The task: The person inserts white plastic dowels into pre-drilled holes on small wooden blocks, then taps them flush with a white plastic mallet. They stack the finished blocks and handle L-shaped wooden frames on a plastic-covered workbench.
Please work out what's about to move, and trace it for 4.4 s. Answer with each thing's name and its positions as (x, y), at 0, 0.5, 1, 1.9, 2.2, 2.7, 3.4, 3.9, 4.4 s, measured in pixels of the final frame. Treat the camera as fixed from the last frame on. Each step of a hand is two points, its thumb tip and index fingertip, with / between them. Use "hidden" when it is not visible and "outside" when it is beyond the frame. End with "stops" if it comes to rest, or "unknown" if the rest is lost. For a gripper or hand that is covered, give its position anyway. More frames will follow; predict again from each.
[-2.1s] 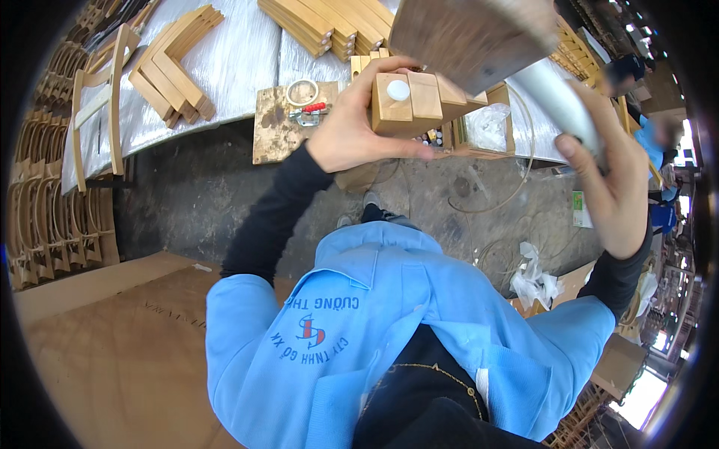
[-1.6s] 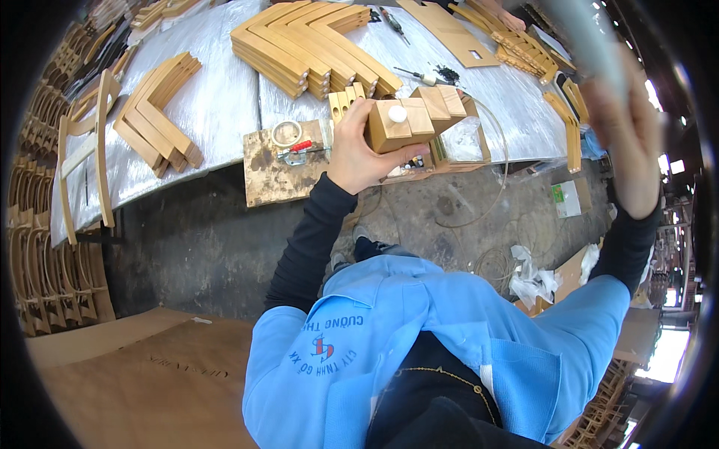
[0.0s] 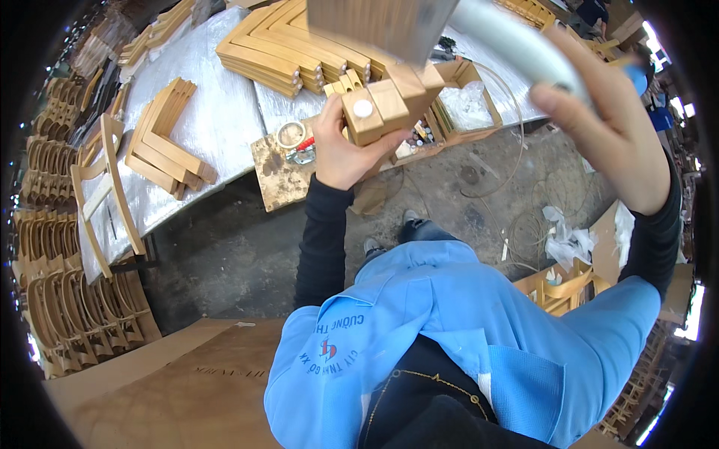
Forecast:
wooden mallet with white handle: (455, 17) (605, 80) (604, 123) (612, 174) (565, 143) (526, 152) (528, 173) (537, 179) (545, 117)
bundle of four L-shaped wooden frames: (388, 107) (370, 130) stops
white plastic dowel cap: hidden hidden hidden hidden hidden hidden hidden (474, 113) (512, 149)
left hand: (403, 136)/(372, 98) (381, 152)/(326, 128) (461, 151)/(467, 143) (459, 127)/(455, 122) (462, 122)/(458, 120) (465, 126)/(466, 120) (459, 120)/(456, 122) (483, 116)/(479, 114) (509, 157)/(499, 125)
right hand: (548, 92)/(527, 35) (609, 101)/(603, 72) (592, 124)/(581, 127) (591, 157)/(586, 161) (552, 160)/(549, 170) (515, 182)/(513, 196) (511, 205)/(508, 215) (518, 203)/(517, 209) (524, 150)/(518, 156)

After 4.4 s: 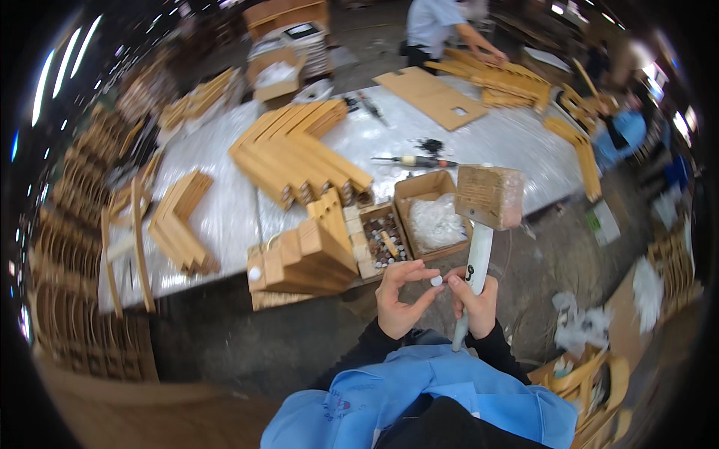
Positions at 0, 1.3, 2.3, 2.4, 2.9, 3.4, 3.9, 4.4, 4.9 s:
wooden mallet with white handle: (482, 236) (346, 226) (394, 209) (393, 211) (368, 199) (301, 174) (313, 223) (300, 215) (310, 175)
white plastic dowel cap: (436, 281) (355, 297) (266, 263) (266, 261) (266, 258) (268, 260) (268, 264) stops
left hand: (437, 286)/(417, 260) (359, 304)/(345, 287) (268, 267)/(266, 254) (268, 265)/(265, 252) (267, 262)/(265, 248) (273, 265)/(268, 248) (305, 286)/(258, 237) (311, 271)/(277, 246) (310, 271)/(277, 249)
right hand: (451, 279)/(449, 284) (359, 292)/(360, 292) (398, 265)/(395, 261) (400, 265)/(397, 252) (410, 224)/(399, 194) (371, 201)/(387, 182) (372, 232)/(384, 207) (361, 228)/(365, 194) (379, 187)/(371, 158)

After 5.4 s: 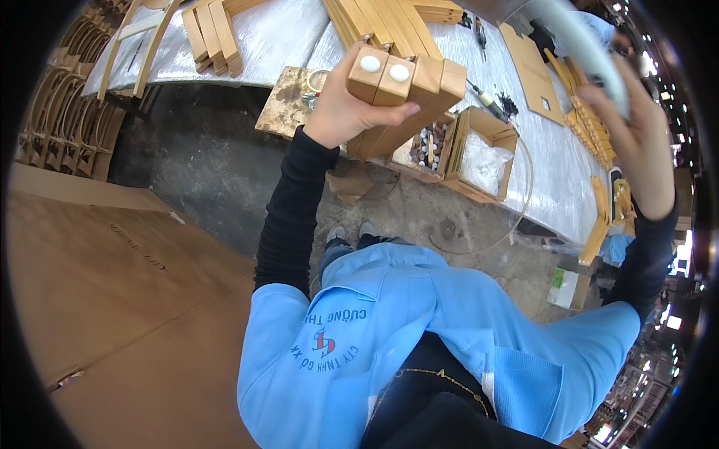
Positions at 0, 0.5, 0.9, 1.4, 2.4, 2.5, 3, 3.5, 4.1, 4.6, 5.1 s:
wooden mallet with white handle: (559, 20) (597, 29) hidden hidden (562, 80) (552, 65) (552, 89) (502, 202) (510, 231) (522, 240) (588, 190)
bundle of four L-shaped wooden frames: (404, 92) (433, 88) (430, 88) (433, 90) (432, 95) (435, 92) (427, 102) (345, 116) stops
left hand: (415, 116)/(394, 60) (432, 128)/(406, 59) (430, 116)/(410, 57) (432, 124)/(408, 69) (427, 133)/(402, 69) (428, 136)/(402, 69) (427, 143)/(397, 71) (397, 211)/(403, 205) (468, 179)/(472, 178) (475, 170)/(473, 169) (548, 178)/(551, 169)
right hand: (586, 90)/(589, 54) (580, 138)/(586, 99) (621, 192)/(618, 158) unknown

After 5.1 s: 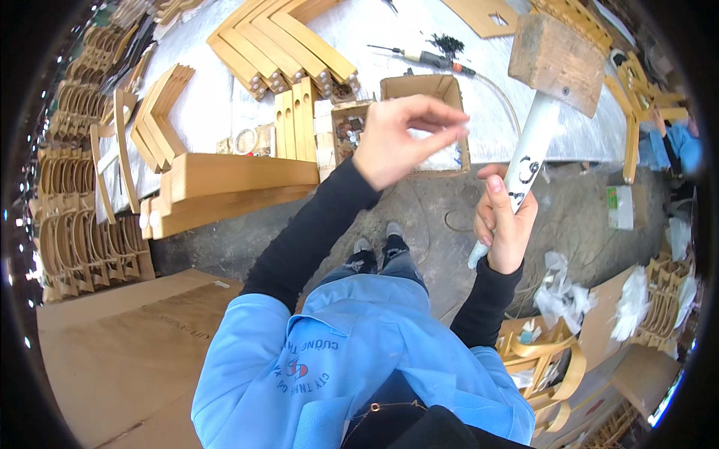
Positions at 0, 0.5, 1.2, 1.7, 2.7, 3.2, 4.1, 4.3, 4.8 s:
wooden mallet with white handle: (544, 114) (189, 106) (307, 84) (329, 98) (163, 105) (181, 131) (196, 138) (151, 104) (167, 117)
bundle of four L-shaped wooden frames: (230, 189) (230, 189) (230, 189) (230, 189) (230, 189) (246, 167) (247, 174) (247, 168) (246, 161)
white plastic dowel cap: (464, 126) (223, 270) (156, 185) (161, 189) (162, 190) (158, 201) stops
left hand: (459, 134)/(460, 116) (244, 261)/(215, 246) (158, 195)/(168, 164) (163, 197)/(172, 167) (168, 197)/(174, 168) (185, 215)/(153, 158) (186, 220)/(151, 159) (189, 215)/(152, 158) (191, 211)/(160, 162)
right hand: (491, 177)/(483, 173) (237, 260)/(239, 239) (326, 207)/(329, 190) (356, 197)/(363, 188) (217, 192)/(275, 117) (221, 188)/(282, 120) (244, 196)/(306, 135) (204, 191)/(272, 126) (221, 205)/(271, 130)

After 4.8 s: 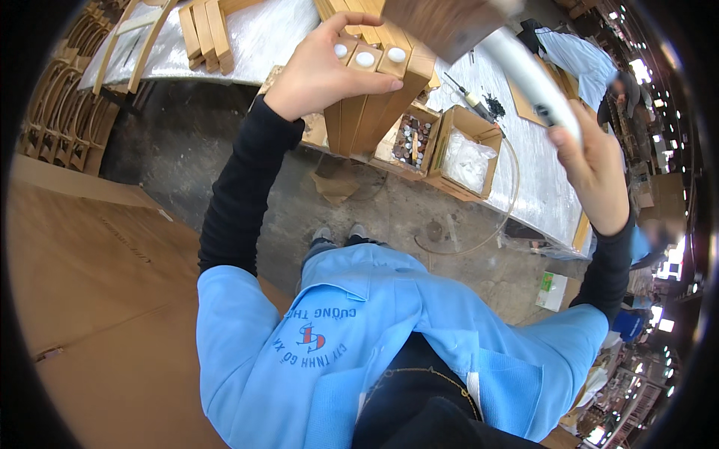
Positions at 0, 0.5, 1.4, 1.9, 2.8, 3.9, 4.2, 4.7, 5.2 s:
wooden mallet with white handle: (503, 47) (482, 69) (620, 80) (665, 156) (682, 155) (474, 131) (481, 148) (473, 145) (469, 139)
bundle of four L-shaped wooden frames: (373, 92) (364, 88) (376, 86) (375, 83) (394, 80) (372, 80) (391, 75) (374, 94) (366, 101)
left hand: (394, 89)/(377, 31) (401, 89)/outside (391, 108)/(340, 42) (389, 105)/(340, 39) (399, 108)/(346, 36) (320, 83)/(325, 56) (316, 92)/(325, 61) (303, 108)/(299, 78) (329, 118)/(288, 106)
right hand: (547, 126)/(551, 117) (527, 137)/(534, 121) (619, 133)/(603, 133) unknown

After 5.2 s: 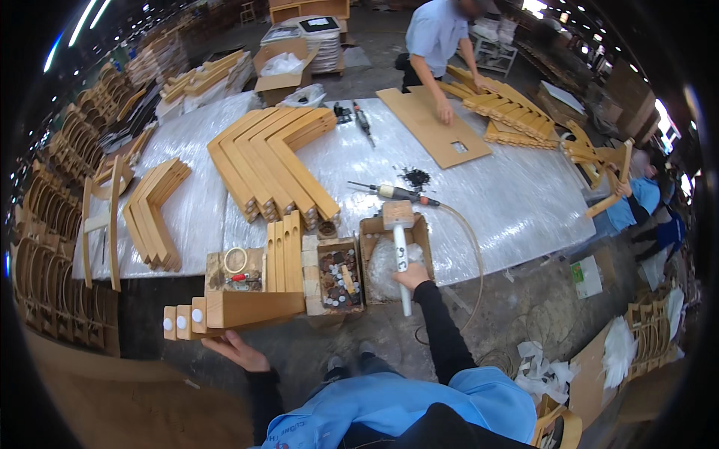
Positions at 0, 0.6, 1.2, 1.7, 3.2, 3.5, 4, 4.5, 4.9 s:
wooden mallet with white handle: (399, 236) (401, 242) (401, 234) (433, 274) (374, 220) (385, 226) (399, 234) (314, 289) (269, 269)
white plastic dowel cap: hidden hidden hidden (404, 282) (200, 308) (210, 299) (211, 295) stops
left hand: (226, 332)/(202, 325) (376, 345)/(377, 330) (364, 347)/(367, 334) (393, 303)/(390, 284) (201, 318)/(196, 298) (205, 308)/(205, 292) (207, 305)/(207, 292) (210, 310)/(167, 254) (206, 306)/(162, 254)
right hand: (392, 277)/(402, 277) (394, 279)/(401, 280) (394, 273)/(392, 269) (411, 281)/(405, 278) (377, 285)/(384, 270) (380, 292)/(391, 283) (393, 294)/(404, 289) (355, 346)/(361, 298) (328, 324)/(332, 261)

